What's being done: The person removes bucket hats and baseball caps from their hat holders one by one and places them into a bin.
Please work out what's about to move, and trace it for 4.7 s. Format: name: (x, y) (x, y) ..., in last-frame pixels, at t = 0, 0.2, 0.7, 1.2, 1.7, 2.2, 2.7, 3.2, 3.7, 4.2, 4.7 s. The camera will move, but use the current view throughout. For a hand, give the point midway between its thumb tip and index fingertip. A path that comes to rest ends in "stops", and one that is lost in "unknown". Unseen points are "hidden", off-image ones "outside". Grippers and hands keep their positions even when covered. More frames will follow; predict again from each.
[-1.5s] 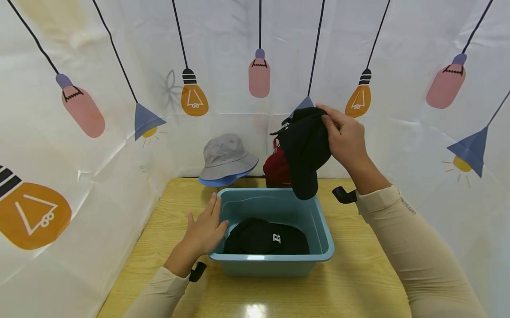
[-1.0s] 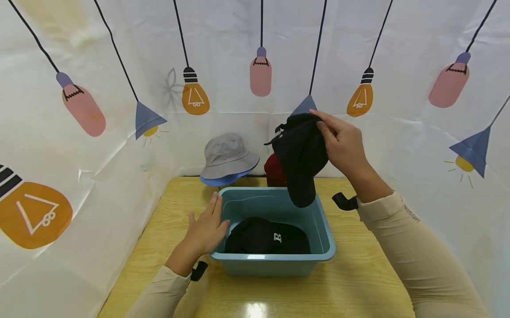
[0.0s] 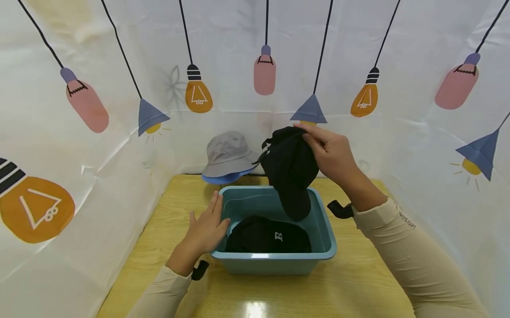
black baseball cap: (289, 166) (287, 169) (286, 180) (282, 200) (277, 221) (272, 230) (267, 234) (262, 237) (259, 238) (255, 241) (253, 243)
right hand: (301, 128) (298, 132) (293, 144) (284, 168) (274, 194) (268, 216) (262, 219) (260, 227) (256, 238) (252, 247) (250, 251)

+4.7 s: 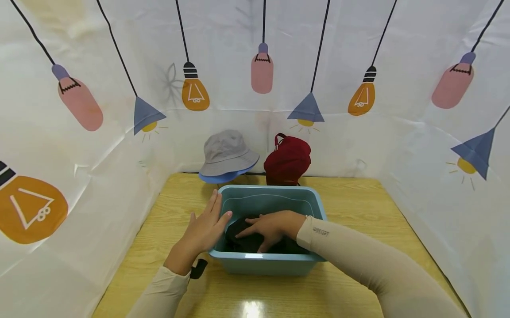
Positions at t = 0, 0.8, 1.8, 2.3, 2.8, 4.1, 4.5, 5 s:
black baseball cap: (250, 242) (246, 241) (253, 240) (250, 243) (251, 243) (263, 234) stops
right hand: (246, 250) (245, 252) (253, 245) (247, 251) (246, 252) (250, 200) (261, 180) (278, 163)

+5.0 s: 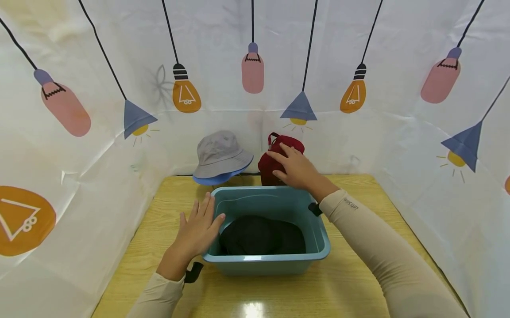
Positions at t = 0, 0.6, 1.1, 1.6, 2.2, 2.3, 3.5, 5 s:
dark red baseball cap: (279, 160) (279, 160) (279, 160) (279, 159) (282, 159) (284, 159) (297, 153) (309, 160)
right hand: (272, 163) (287, 153) (289, 150) (288, 148) (293, 145) (294, 144) (302, 126) (309, 122)

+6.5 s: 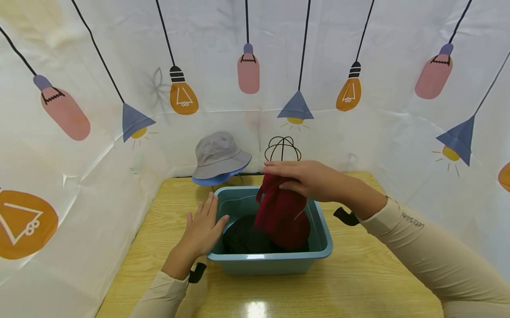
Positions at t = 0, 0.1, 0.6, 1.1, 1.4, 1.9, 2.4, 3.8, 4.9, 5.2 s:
dark red baseball cap: (281, 212) (281, 215) (275, 221) (269, 228) (267, 232) (268, 236) (266, 239) (263, 241) (254, 242) (256, 243)
right hand: (272, 179) (270, 183) (260, 194) (248, 208) (246, 214) (240, 221) (237, 228) (246, 238) (244, 249) (244, 250)

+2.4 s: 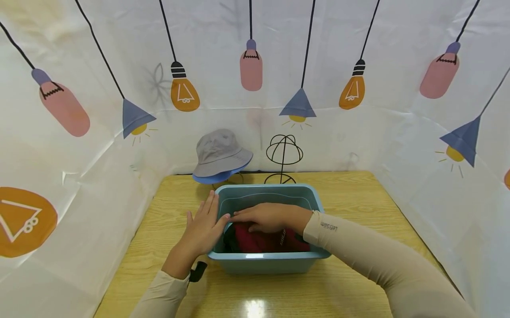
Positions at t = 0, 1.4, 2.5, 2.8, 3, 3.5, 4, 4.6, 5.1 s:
dark red baseball cap: (267, 238) (264, 241) (255, 241) (257, 242) (257, 242) (257, 242) (259, 241) (268, 235) (268, 235)
right hand: (238, 227) (248, 237) (245, 248) (245, 249) (245, 249) (246, 248) (246, 247) (260, 224) (299, 203)

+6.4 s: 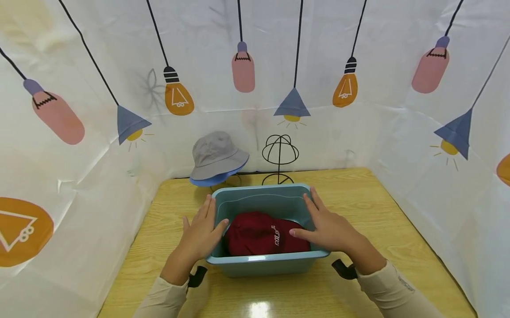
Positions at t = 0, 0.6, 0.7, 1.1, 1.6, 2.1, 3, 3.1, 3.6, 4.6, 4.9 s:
right hand: (299, 214) (305, 214) (306, 217) (309, 224) stops

